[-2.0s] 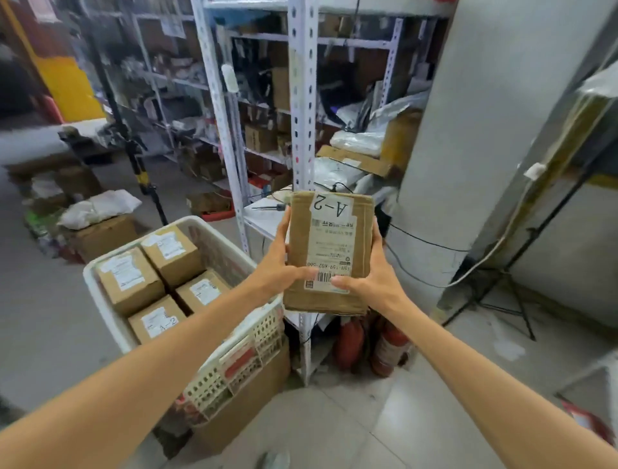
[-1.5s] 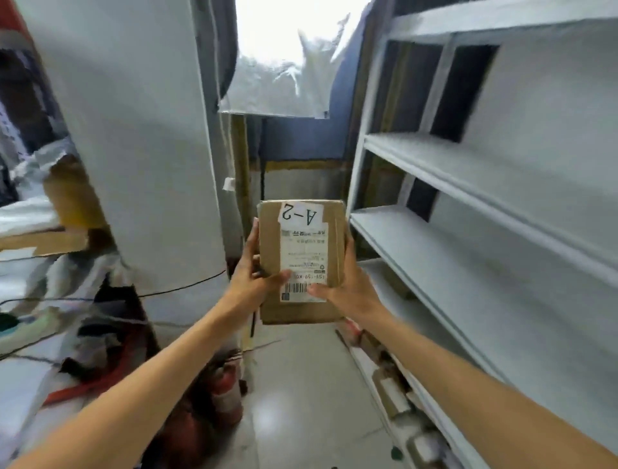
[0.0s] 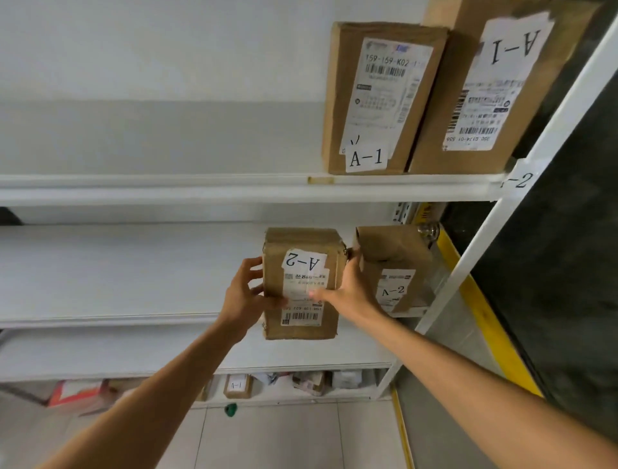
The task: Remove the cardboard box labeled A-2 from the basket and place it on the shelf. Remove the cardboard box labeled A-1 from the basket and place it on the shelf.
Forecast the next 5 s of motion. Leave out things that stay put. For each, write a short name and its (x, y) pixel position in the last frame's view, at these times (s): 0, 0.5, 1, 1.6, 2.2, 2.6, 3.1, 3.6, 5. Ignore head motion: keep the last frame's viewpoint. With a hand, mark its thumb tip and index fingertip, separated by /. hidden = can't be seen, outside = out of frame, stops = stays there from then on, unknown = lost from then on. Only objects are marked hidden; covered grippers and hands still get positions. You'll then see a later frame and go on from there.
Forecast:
worn cardboard box labeled A-2: (301, 284) (307, 273) (323, 268) (318, 263) stops
left hand: (283, 304)/(270, 267) (302, 283)/(286, 263) (308, 287)/(290, 261) outside unknown
right hand: (308, 293)/(348, 248) (328, 281)/(322, 249) (337, 276)/(327, 237) outside unknown

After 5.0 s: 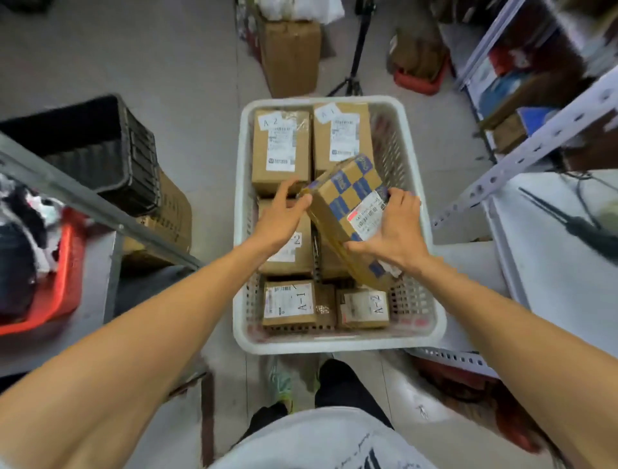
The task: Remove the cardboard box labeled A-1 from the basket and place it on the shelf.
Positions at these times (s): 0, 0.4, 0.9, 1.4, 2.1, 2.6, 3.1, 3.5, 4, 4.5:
blue checkered box labeled A-1: (355, 220) (355, 143) (330, 136) (408, 276) outside outside hidden hidden hidden hidden
left hand: (312, 193)/(300, 176) (349, 131)/(303, 79) (309, 145)/(259, 29) (385, 303)/(375, 136) outside outside unknown
right hand: (343, 245)/(385, 199) (337, 129)/(398, 124) (400, 136)/(398, 133) (479, 323)/(472, 307) outside outside outside unknown

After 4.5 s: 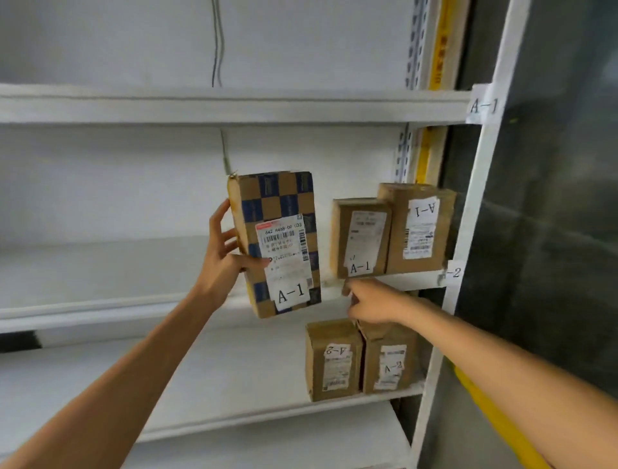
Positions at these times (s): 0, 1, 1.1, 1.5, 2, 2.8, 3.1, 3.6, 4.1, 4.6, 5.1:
blue checkered box labeled A-1: (277, 244) (302, 223) stops
left hand: (260, 266)/(235, 204) (294, 247)/(274, 211) (284, 254)/(275, 229) (151, 341)/(147, 329) outside unknown
right hand: (346, 311)/(340, 290) (329, 307)/(322, 293) (313, 306)/(309, 296) (190, 340)/(193, 327) outside unknown

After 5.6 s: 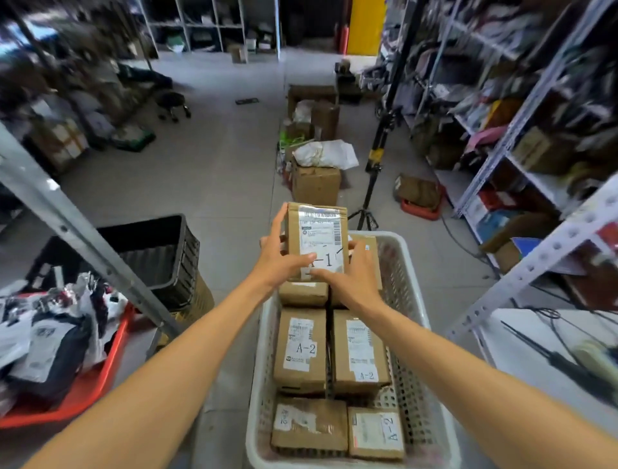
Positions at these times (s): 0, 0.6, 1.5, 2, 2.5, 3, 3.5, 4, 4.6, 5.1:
small cardboard box labeled A-1: (318, 242) (347, 244) hidden hidden hidden hidden hidden hidden hidden hidden
left hand: (315, 257)/(285, 205) (338, 266)/(321, 192) unknown
right hand: (309, 271)/(337, 246) (388, 267)/(392, 271) outside unknown

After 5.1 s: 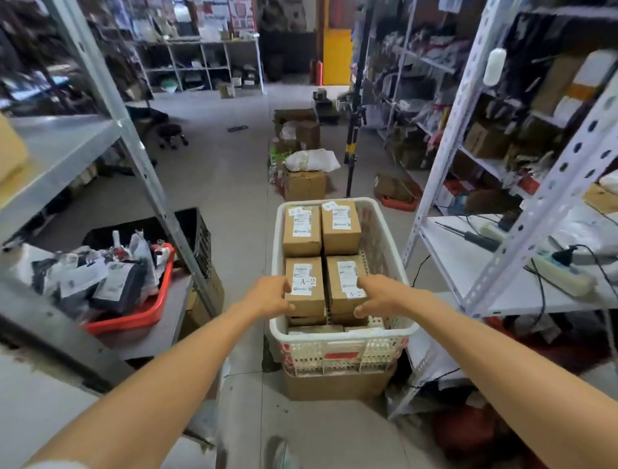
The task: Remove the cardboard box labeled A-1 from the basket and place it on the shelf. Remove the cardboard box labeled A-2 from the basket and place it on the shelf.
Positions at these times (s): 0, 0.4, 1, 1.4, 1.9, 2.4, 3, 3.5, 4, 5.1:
small A-2 box with red-marked label: (365, 330) (365, 330) (365, 330) (365, 330) (363, 329) (350, 284) (341, 171) (332, 174) (335, 166) hidden
left hand: (296, 306)/(291, 288) (304, 283)/(304, 271) (321, 301)/(317, 294) (328, 328)/(325, 325) (328, 332)/(325, 328) (326, 301)/(323, 297) (345, 177)/(323, 142) (326, 182)/(312, 149) (329, 177)/(324, 134) outside
right hand: (353, 311)/(358, 284) (355, 284)/(363, 266) (363, 305)/(364, 296) (370, 340)/(362, 324) (363, 351)/(358, 320) (350, 305)/(359, 277) (327, 162)/(358, 164) (361, 175)/(368, 175) (377, 186)/(383, 185) unknown

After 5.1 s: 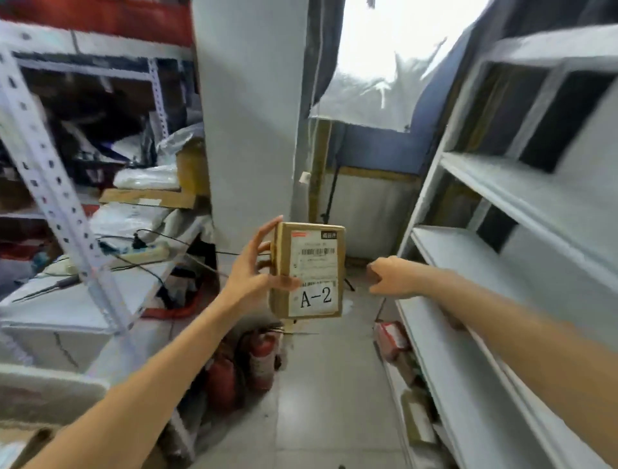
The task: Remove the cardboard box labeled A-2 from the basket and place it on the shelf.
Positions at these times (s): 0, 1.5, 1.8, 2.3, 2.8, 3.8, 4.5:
small A-2 box with red-marked label: (309, 271) outside outside outside outside hidden hidden
left hand: (300, 284)/(286, 222) outside outside outside (456, 330)/(467, 317) (15, 465)/outside outside
right hand: (367, 291)/(372, 283) outside outside outside (507, 332)/(510, 321) (72, 385)/(66, 369) outside

